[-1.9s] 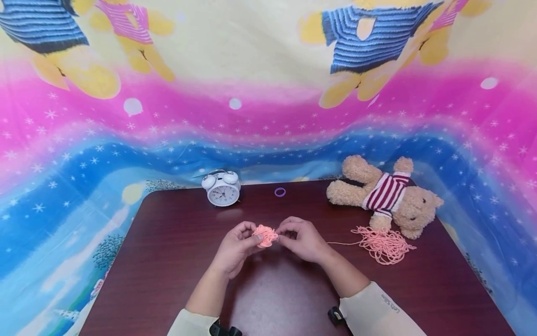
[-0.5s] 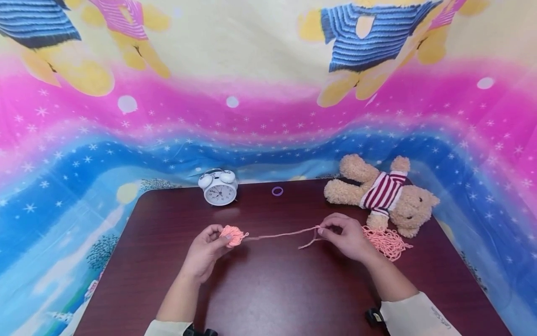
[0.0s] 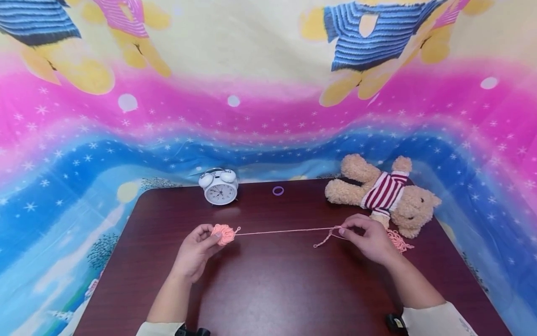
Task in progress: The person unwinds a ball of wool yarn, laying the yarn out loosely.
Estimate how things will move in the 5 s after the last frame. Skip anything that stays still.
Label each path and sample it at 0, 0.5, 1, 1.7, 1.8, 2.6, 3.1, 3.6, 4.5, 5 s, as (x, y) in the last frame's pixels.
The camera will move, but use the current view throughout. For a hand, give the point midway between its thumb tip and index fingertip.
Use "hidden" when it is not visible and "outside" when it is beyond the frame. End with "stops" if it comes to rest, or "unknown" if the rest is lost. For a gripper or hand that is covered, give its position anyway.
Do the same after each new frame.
pink wool yarn ball: (223, 234) (219, 238) (218, 246) (216, 246) (214, 245) (206, 248) (196, 248) (196, 245) (196, 237) (200, 232)
left hand: (215, 233) (210, 233) (212, 234) (209, 237) (205, 236) (198, 238) (190, 236) (190, 232) (197, 231) (198, 228)
right hand: (336, 230) (356, 227) (372, 223) (382, 219) (388, 219) (416, 219) (419, 219) (401, 229) (387, 222) (361, 224)

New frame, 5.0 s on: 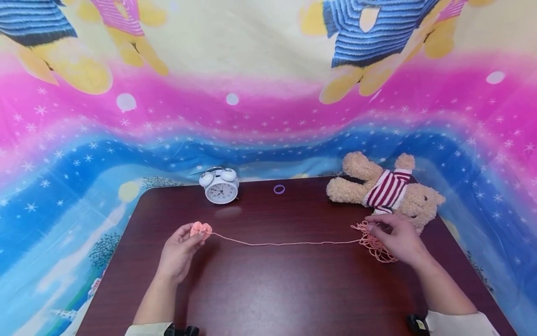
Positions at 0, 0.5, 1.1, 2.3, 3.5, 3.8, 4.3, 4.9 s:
pink wool yarn ball: (201, 231) (209, 229) (219, 230) (248, 234) (225, 236) (218, 237) (209, 238) (199, 238)
left hand: (198, 228) (204, 226) (215, 228) (244, 231) (221, 234) (214, 234) (206, 235) (196, 234)
right hand: (363, 222) (333, 228) (295, 233) (257, 242) (303, 229) (316, 224) (341, 221) (370, 217)

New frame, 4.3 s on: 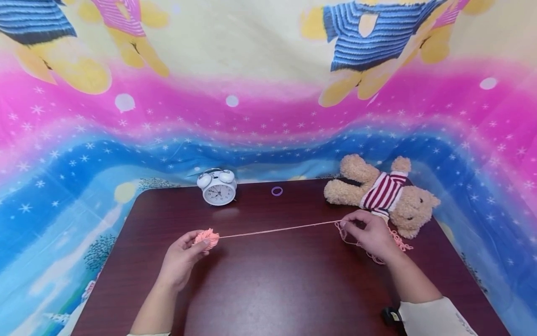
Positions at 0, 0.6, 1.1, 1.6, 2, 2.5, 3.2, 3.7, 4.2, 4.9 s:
pink wool yarn ball: (207, 240) (197, 240) (185, 240) (167, 245) (147, 245) (162, 242) (183, 235) (200, 233) (215, 229) (240, 229)
left hand: (204, 237) (194, 235) (183, 236) (164, 240) (143, 242) (158, 239) (179, 232) (196, 232) (209, 230) (235, 230)
right hand: (338, 222) (368, 219) (394, 219) (418, 221) (417, 224) (391, 233) (375, 226) (340, 224) (310, 226) (271, 240)

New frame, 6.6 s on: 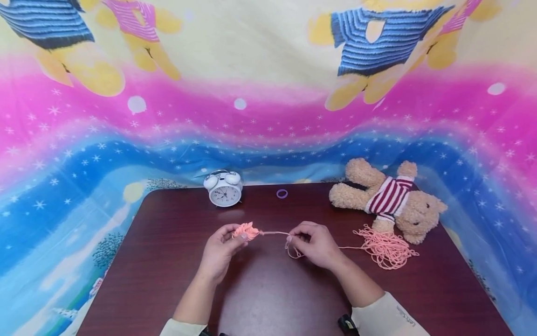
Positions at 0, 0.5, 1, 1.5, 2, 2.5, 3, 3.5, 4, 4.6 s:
pink wool yarn ball: (247, 231) (236, 232) (226, 232) (217, 234) (208, 235) (197, 237) (185, 238) (177, 242) (182, 241) (187, 239)
left hand: (240, 232) (230, 232) (220, 232) (210, 234) (203, 234) (192, 235) (179, 236) (173, 238) (178, 237) (182, 237)
right hand: (284, 238) (302, 235) (318, 231) (335, 230) (355, 231) (376, 231) (393, 233) (401, 237) (395, 238) (394, 234)

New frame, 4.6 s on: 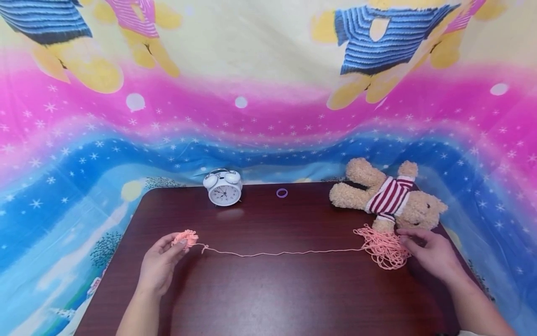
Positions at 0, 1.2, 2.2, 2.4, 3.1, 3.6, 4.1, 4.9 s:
pink wool yarn ball: (186, 239) (210, 233) (247, 232) (254, 233) (263, 235) (258, 235) (249, 239) (233, 231)
left hand: (182, 236) (206, 232) (241, 231) (249, 232) (257, 234) (248, 233) (243, 234) (230, 229)
right hand: (394, 234) (339, 227) (285, 238) (278, 241) (269, 245) (278, 243) (297, 238) (320, 239)

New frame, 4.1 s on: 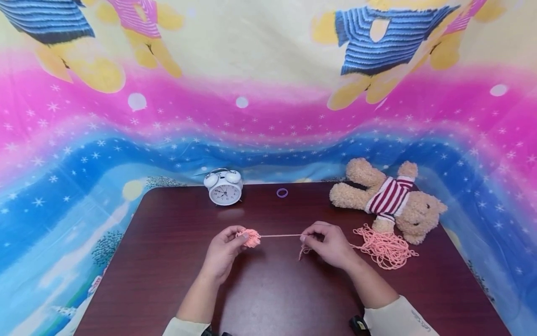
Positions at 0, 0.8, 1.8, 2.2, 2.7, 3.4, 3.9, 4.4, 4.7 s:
pink wool yarn ball: (249, 238) (234, 230) (222, 229) (215, 228) (212, 225) (207, 232) (194, 244) (193, 241) (197, 240)
left hand: (243, 233) (230, 228) (216, 224) (208, 224) (201, 226) (191, 226) (184, 225) (190, 226) (193, 229)
right hand: (297, 238) (320, 238) (342, 245) (357, 243) (378, 240) (400, 234) (409, 239) stops

